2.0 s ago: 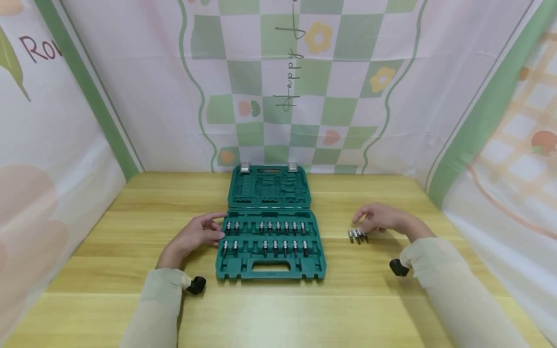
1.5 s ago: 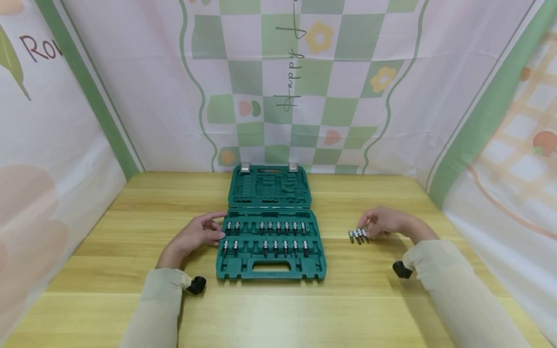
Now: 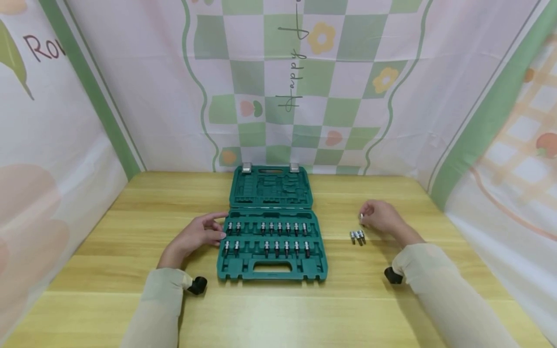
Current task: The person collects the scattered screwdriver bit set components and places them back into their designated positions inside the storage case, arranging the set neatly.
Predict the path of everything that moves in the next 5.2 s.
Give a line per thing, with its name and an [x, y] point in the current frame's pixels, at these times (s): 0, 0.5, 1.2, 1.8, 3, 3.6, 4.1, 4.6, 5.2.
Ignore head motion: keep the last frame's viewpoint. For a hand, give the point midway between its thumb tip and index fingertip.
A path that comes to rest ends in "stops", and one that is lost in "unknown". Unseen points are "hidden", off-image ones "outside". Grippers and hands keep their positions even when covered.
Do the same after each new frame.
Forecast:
silver and black socket bit: [361, 218] [355, 215] [332, 218] [318, 223] [291, 233] [277, 238] [267, 240] [261, 244] [257, 247]
right hand: [372, 218] [367, 211] [344, 214] [330, 220] [303, 228] [288, 234] [278, 235] [271, 239] [267, 242]

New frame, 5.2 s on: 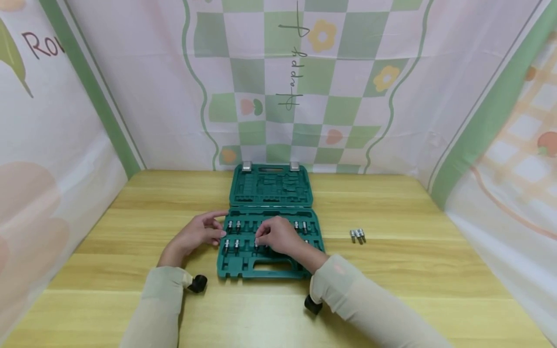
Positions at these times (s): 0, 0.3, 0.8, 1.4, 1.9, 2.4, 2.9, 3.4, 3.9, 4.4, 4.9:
right hand: [267, 241] [267, 242] [268, 242] [269, 241] [270, 236] [288, 223] [308, 218] [326, 218] [343, 217] [355, 221] [365, 226]

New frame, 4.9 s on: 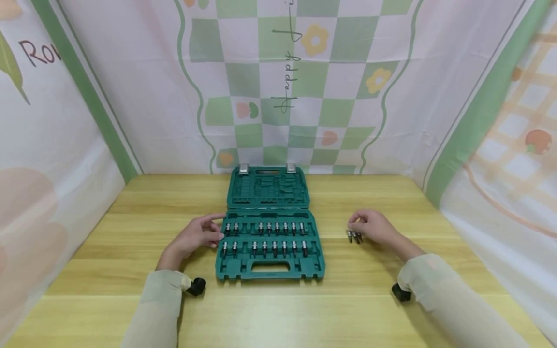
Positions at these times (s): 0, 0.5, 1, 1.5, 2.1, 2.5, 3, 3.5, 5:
silver and black socket bit: [360, 238] [357, 233] [364, 228] [362, 222] [347, 216] [332, 210] [314, 209] [300, 212] [267, 221]
right hand: [361, 226] [365, 231] [371, 227] [372, 219] [357, 212] [344, 206] [327, 206] [310, 209] [277, 218]

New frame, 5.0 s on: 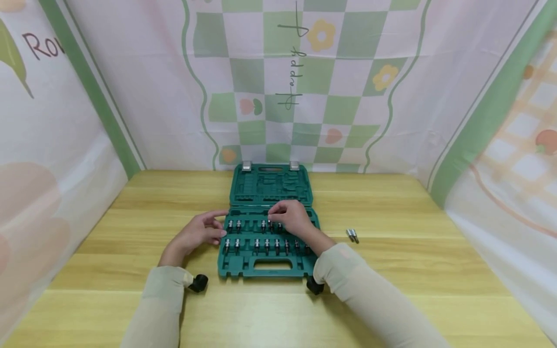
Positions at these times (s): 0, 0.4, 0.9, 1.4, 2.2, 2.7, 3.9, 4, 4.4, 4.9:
silver and black socket bit: [270, 219] [261, 223] [255, 225] stops
right hand: [280, 216] [272, 219] [266, 220] [266, 221] [266, 220] [265, 218] [290, 215] [293, 214] [313, 211] [330, 214]

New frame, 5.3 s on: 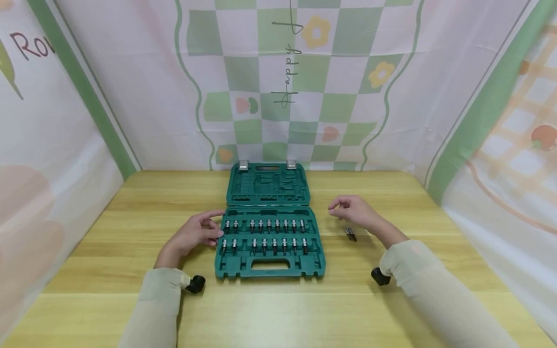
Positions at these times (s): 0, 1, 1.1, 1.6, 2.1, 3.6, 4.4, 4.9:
silver and black socket bit: [352, 234] [352, 234] [352, 234] [351, 230] [350, 226] [335, 200] [312, 200] [297, 205]
right hand: [341, 211] [362, 229] [362, 229] [361, 226] [360, 224] [347, 196] [326, 194] [310, 199]

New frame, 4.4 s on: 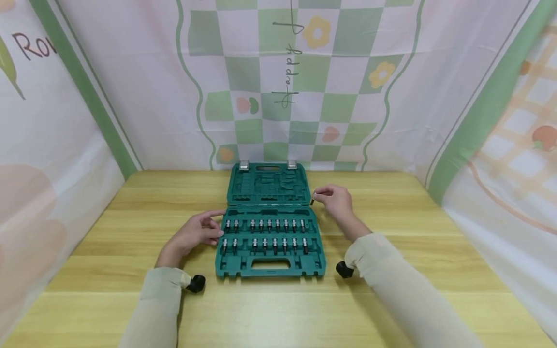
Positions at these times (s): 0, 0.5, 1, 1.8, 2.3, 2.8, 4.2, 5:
silver and black socket bit: [312, 200] [298, 205] [285, 215] [264, 227] [255, 231] [248, 237] [245, 246] [244, 246]
right hand: [326, 194] [311, 199] [298, 208] [275, 221] [265, 225] [259, 231] [256, 240] [266, 224]

